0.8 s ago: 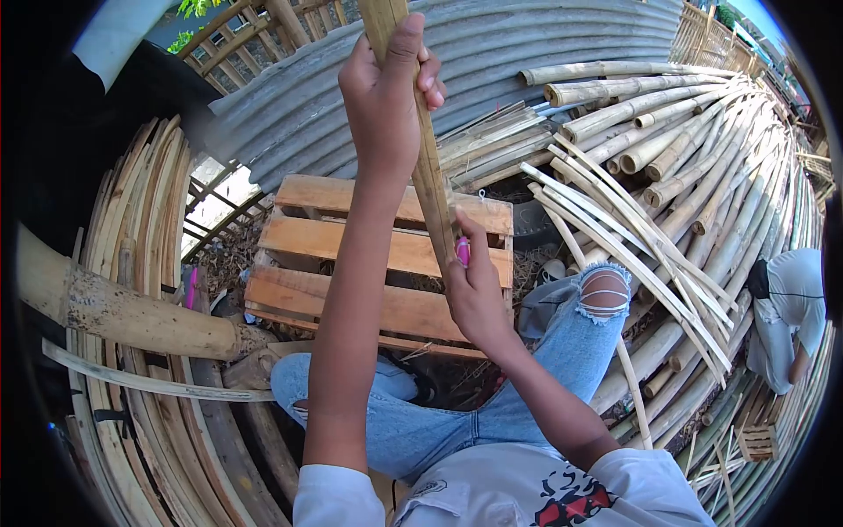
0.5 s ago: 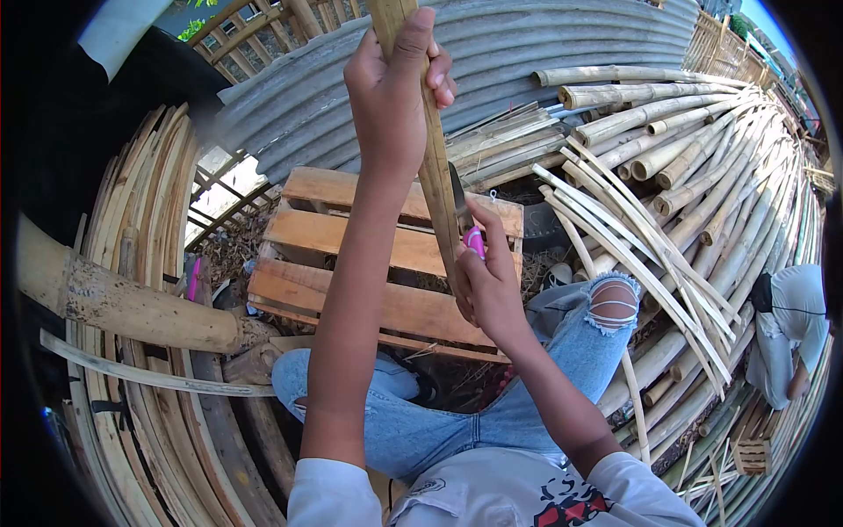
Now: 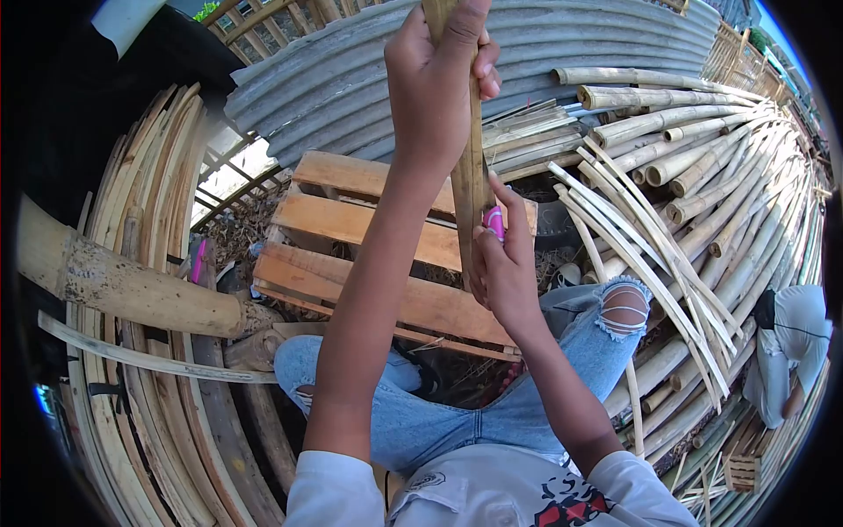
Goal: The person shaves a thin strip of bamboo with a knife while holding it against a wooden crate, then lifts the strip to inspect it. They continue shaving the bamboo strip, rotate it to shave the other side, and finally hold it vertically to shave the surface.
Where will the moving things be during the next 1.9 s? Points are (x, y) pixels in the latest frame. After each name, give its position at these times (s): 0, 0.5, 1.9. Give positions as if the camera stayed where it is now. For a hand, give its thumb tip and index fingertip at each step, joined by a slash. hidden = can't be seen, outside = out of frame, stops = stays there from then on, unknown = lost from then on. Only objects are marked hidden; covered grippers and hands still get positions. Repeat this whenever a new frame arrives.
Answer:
knife with pink handle: (491, 208) (493, 199) (472, 275)
right hand: (483, 240)/(484, 192) (485, 225)/(499, 175) (468, 294)/(476, 252)

